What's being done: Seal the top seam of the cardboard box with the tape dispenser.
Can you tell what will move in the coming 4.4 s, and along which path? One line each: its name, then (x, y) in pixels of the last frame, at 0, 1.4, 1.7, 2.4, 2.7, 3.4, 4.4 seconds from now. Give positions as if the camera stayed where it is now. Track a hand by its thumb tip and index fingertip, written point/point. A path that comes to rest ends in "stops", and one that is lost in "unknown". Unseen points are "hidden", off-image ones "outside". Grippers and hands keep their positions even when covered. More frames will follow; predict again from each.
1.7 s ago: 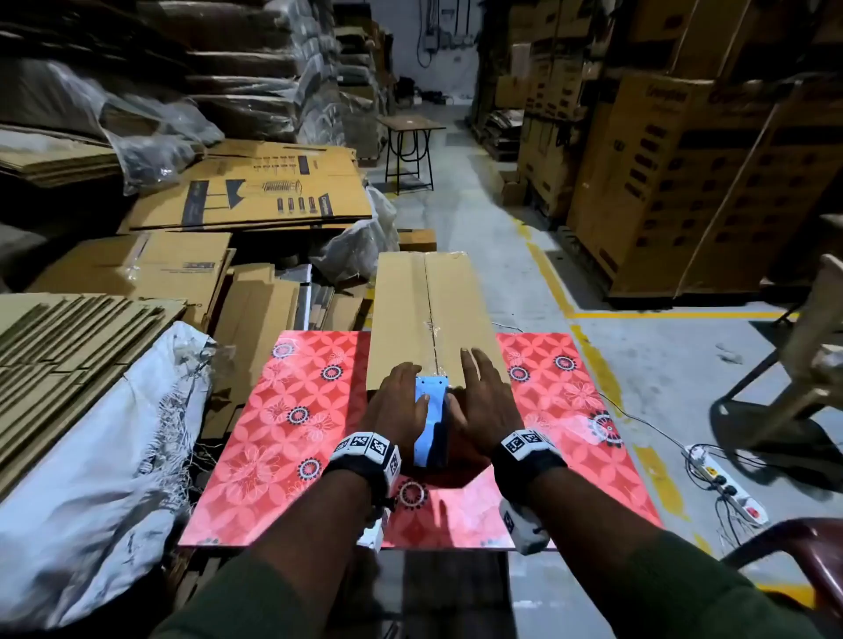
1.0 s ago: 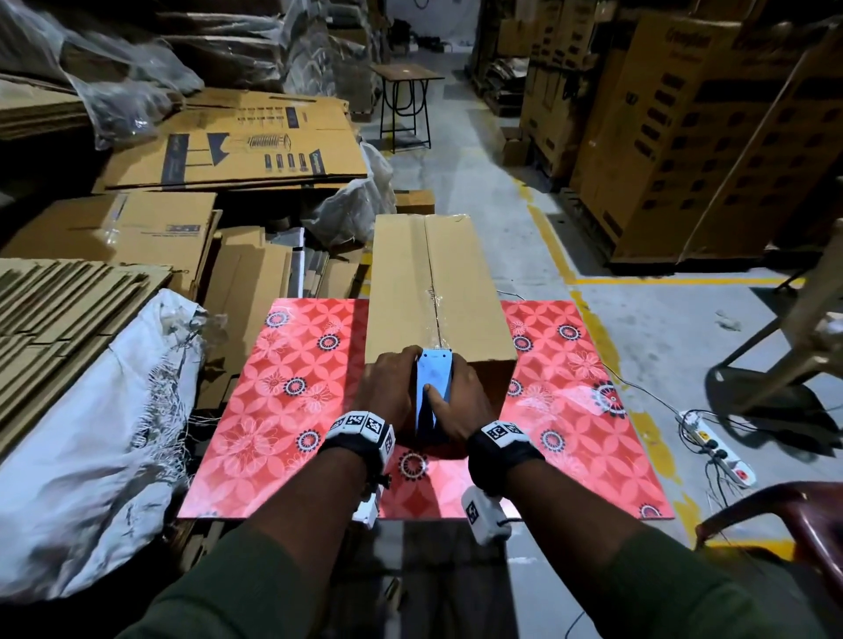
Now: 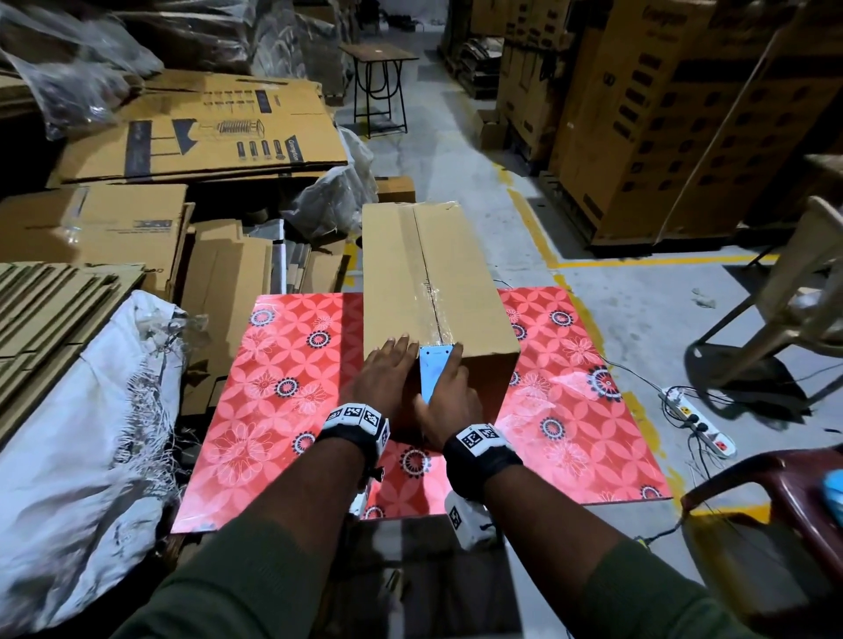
blue tape dispenser with tape roll: (433, 375) (436, 413) (439, 414) (441, 447) (440, 444) (431, 417) (434, 422)
left hand: (393, 376)/(414, 335) (390, 379)/(415, 337) (390, 383)/(416, 339) (388, 384)/(416, 337) (389, 386)/(416, 337) (408, 381)/(415, 337) (425, 381)/(432, 364)
right hand: (420, 396)/(461, 345) (423, 432)/(470, 384) (426, 434)/(473, 385) (423, 465)/(473, 421) (424, 462)/(464, 410) (418, 431)/(454, 387) (421, 441)/(449, 389)

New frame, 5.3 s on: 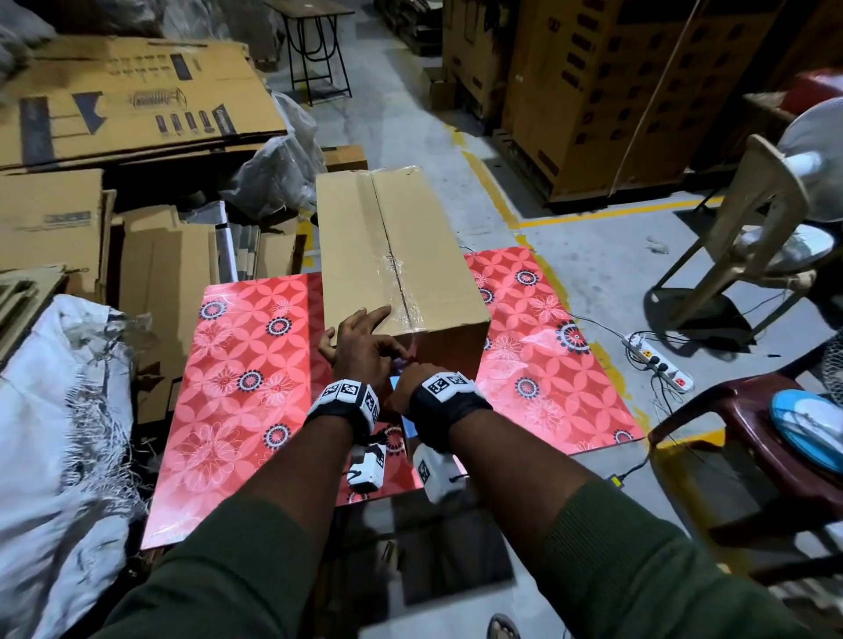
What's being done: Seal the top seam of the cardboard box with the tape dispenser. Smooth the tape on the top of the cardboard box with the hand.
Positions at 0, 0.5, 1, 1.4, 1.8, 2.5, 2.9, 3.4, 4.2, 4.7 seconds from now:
blue tape dispenser with tape roll: (406, 416) (461, 404) (489, 400) (508, 410) (515, 431) stops
left hand: (392, 363)/(405, 350) (387, 357)/(407, 353) (390, 354)/(401, 321) (391, 353)/(399, 318) (397, 355)/(407, 355) (395, 358)/(391, 348) (386, 355)/(385, 352) (403, 349)/(396, 351) (395, 354)/(386, 366) (390, 361)/(380, 362)
right hand: (394, 393)/(401, 362) (448, 412)/(487, 378) (470, 403)/(496, 397) (506, 397)/(512, 407) (499, 372)/(506, 368) (411, 348)/(414, 349) (405, 358)/(411, 360) (415, 362)/(418, 363) (406, 335)/(420, 322) (419, 349)/(423, 317)

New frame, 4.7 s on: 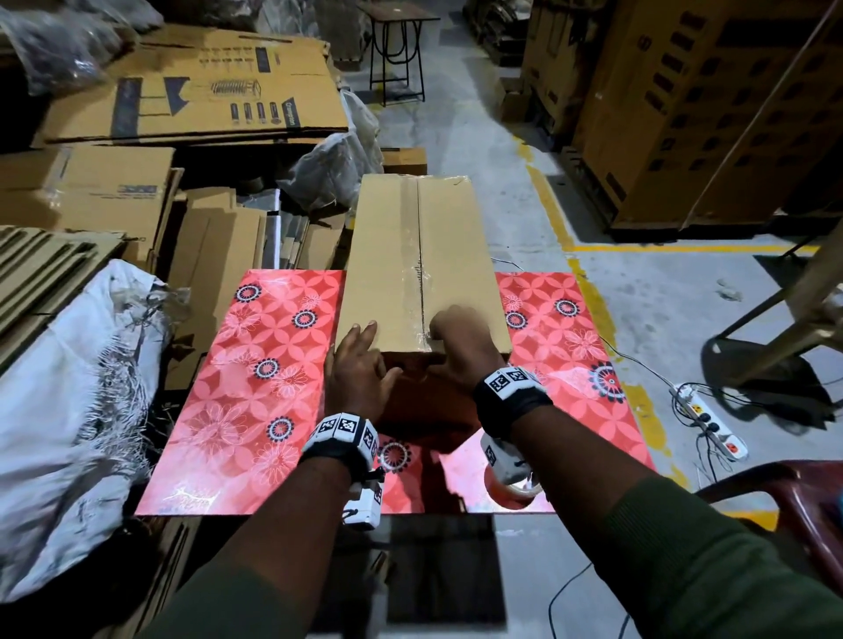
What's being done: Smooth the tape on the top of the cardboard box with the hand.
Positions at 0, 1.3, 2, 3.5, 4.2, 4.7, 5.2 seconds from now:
left hand: (396, 377)/(384, 377) (405, 386)/(382, 340) (388, 386)/(382, 341) (379, 394)/(383, 344) (385, 395)/(385, 341) (397, 372)/(393, 342) (399, 369)/(398, 329)
right hand: (428, 369)/(437, 336) (427, 385)/(435, 335) (432, 379)/(434, 334) (437, 388)/(434, 336) (436, 390)/(434, 334) (426, 367)/(428, 338) (429, 366)/(430, 341)

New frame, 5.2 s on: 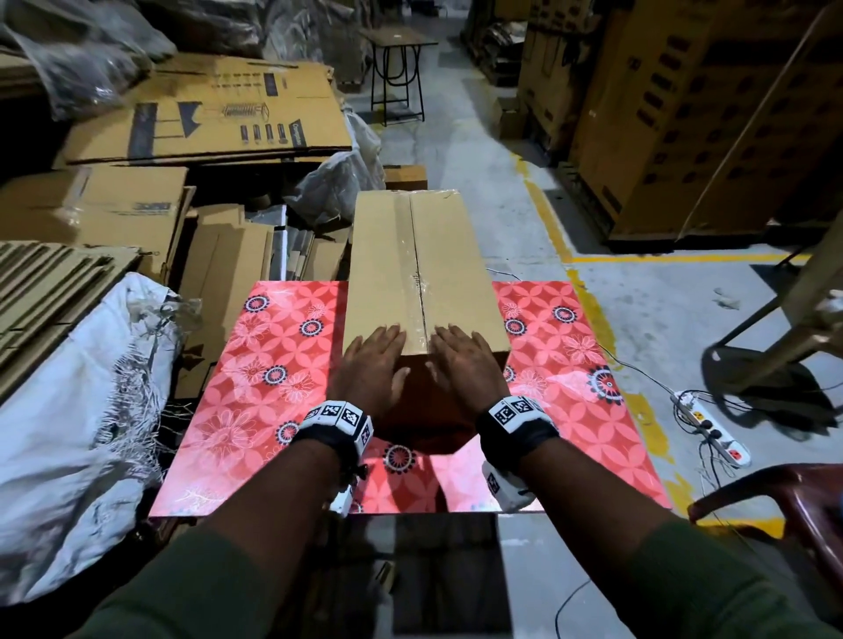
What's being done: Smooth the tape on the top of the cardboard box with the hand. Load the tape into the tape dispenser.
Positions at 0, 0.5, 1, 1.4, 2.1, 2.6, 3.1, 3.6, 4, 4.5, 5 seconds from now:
blue tape dispenser with tape roll: hidden (520, 481) (520, 481) (541, 461) (537, 452) (537, 452) (513, 478) (460, 513) (434, 529) (434, 538) (452, 508)
left hand: (404, 369)/(402, 332) (405, 387)/(414, 336) (399, 408)/(386, 367) (456, 481)/(451, 443) (513, 471)/(502, 454) (520, 448)/(507, 439) (501, 455)/(506, 458) (456, 485)/(466, 478) (444, 500)/(442, 494) (449, 506)/(443, 498) (460, 529)/(430, 487)
right hand: (432, 366)/(433, 343) (451, 386)/(452, 338) (518, 407)/(527, 375) (549, 468)/(558, 463) (531, 464)/(544, 452) (533, 461)/(534, 456) (509, 485)/(511, 473) (476, 468)/(475, 456) (453, 488)/(459, 483) (458, 487)/(464, 488) (460, 491)/(465, 497)

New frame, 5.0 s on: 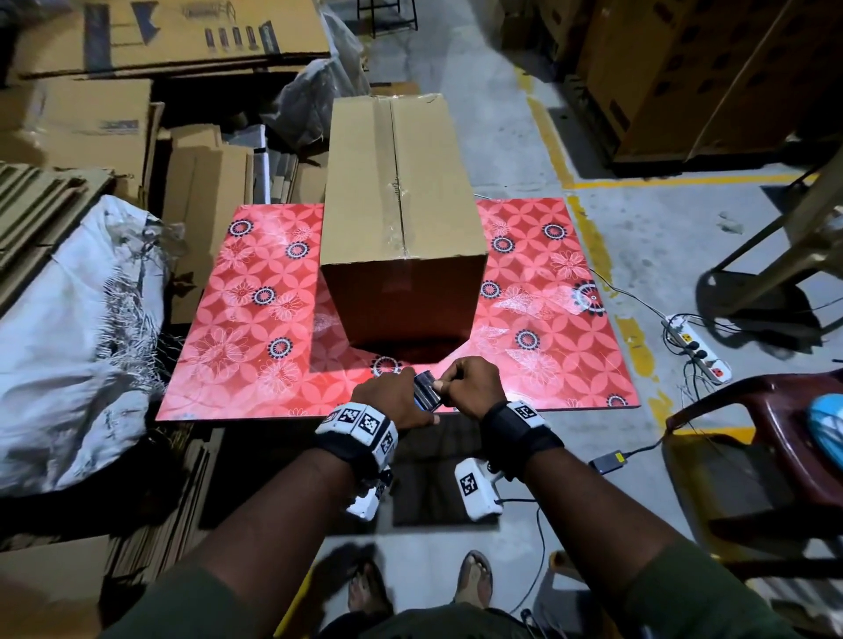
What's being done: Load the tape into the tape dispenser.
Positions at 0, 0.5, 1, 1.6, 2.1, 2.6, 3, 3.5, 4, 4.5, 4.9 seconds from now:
blue tape dispenser with tape roll: (424, 393) (431, 388) (433, 388) (428, 383) (427, 384) (431, 387) (433, 382) (423, 382) (422, 379) (431, 405) (430, 412)
left hand: (435, 418)/(410, 385) (431, 409)/(410, 379) (434, 407)/(420, 377) (430, 404)/(415, 378) (430, 405)/(416, 377) (433, 409)/(423, 372) (436, 403)/(425, 368) (435, 392)/(418, 376) (440, 381)/(423, 376) (408, 343)/(409, 347) (411, 345)/(419, 352)
right hand: (437, 386)/(441, 391) (447, 383)/(447, 387) (452, 385)/(446, 385) (438, 338)/(435, 364) (426, 374)/(438, 379) (446, 379)/(448, 383) (447, 367)/(442, 373) (431, 362)/(444, 362) (431, 362)/(430, 355) (436, 355)/(432, 355) (433, 363)/(430, 362)

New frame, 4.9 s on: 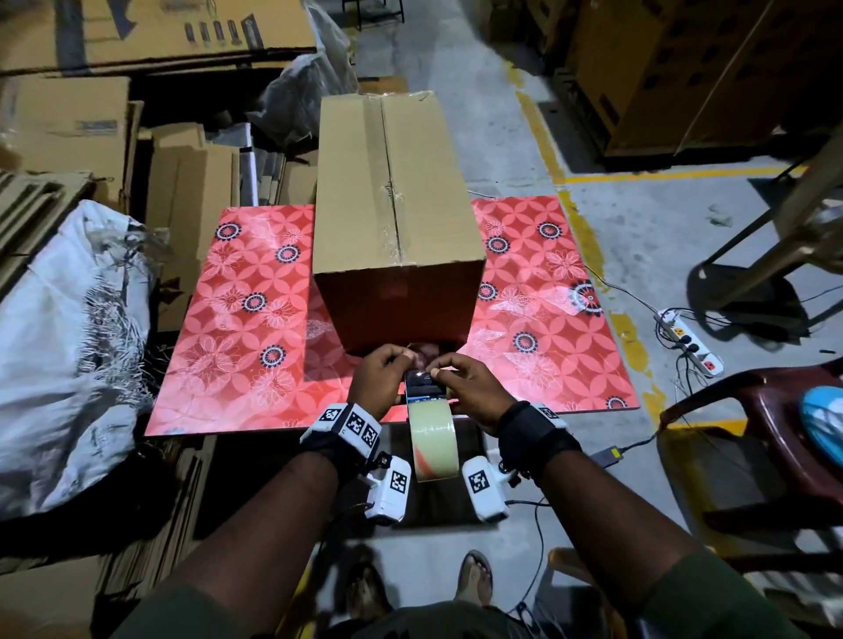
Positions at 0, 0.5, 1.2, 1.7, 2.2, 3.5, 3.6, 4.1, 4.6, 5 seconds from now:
blue tape dispenser with tape roll: (431, 426) (430, 428) (438, 410) (447, 393) (427, 351) (430, 390) (431, 389) stops
left hand: (409, 355)/(417, 361) (406, 358)/(413, 363) (422, 340)/(430, 346) (429, 332)/(436, 335) (413, 297)/(403, 314) (414, 342)/(415, 351) (411, 343)/(411, 349) (408, 345)/(412, 346) (401, 343)/(412, 343) (401, 328)/(408, 340)
right hand: (431, 373)/(429, 372) (428, 361)/(428, 373) (441, 346)/(441, 350) (443, 335)/(449, 341) (428, 299)/(429, 304) (424, 345)/(423, 347) (426, 345)/(422, 348) (428, 344)/(426, 340) (424, 337)/(423, 341) (423, 329)/(422, 343)

